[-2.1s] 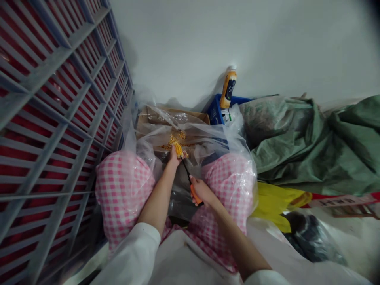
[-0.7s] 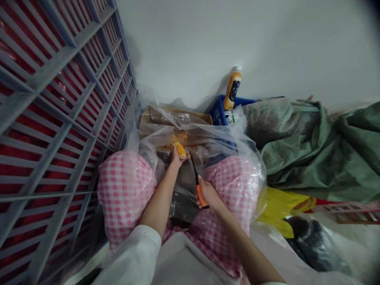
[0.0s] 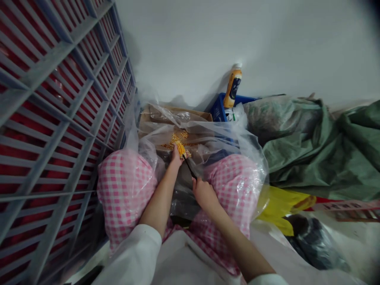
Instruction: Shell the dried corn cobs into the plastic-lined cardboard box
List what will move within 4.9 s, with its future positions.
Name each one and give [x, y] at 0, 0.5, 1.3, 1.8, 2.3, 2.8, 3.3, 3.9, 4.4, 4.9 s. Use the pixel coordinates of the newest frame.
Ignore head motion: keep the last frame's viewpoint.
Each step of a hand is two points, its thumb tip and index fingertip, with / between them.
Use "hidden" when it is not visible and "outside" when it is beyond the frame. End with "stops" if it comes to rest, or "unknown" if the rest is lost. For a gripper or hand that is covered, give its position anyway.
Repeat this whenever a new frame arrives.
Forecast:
right hand: [194, 180]/[196, 184] [192, 176]/[194, 180] [192, 177]/[189, 187] [190, 177]/[187, 186] [192, 178]/[188, 186] [193, 179]/[191, 188] [191, 177]/[192, 184] [190, 173]/[184, 182] [192, 176]/[189, 184] [191, 176]/[193, 181]

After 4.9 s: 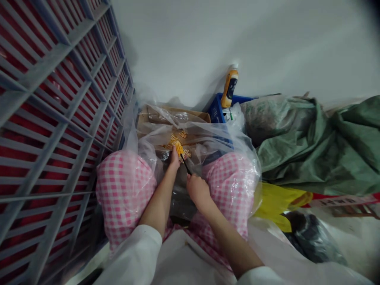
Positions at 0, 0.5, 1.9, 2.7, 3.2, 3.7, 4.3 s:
right hand: [190, 176]/[192, 180] [191, 172]/[188, 177] [191, 172]/[187, 179] [185, 173]/[182, 180] [188, 173]/[183, 180] [188, 173]/[189, 178] [189, 167]/[183, 176]

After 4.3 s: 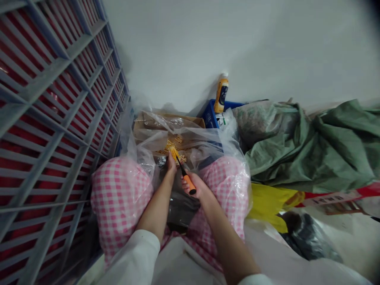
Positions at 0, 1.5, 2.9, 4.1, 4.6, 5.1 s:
right hand: [185, 172]/[180, 181] [188, 174]/[187, 175] [186, 181]/[188, 189] [187, 181]/[190, 188] [179, 181]/[178, 188] [185, 179]/[179, 187]

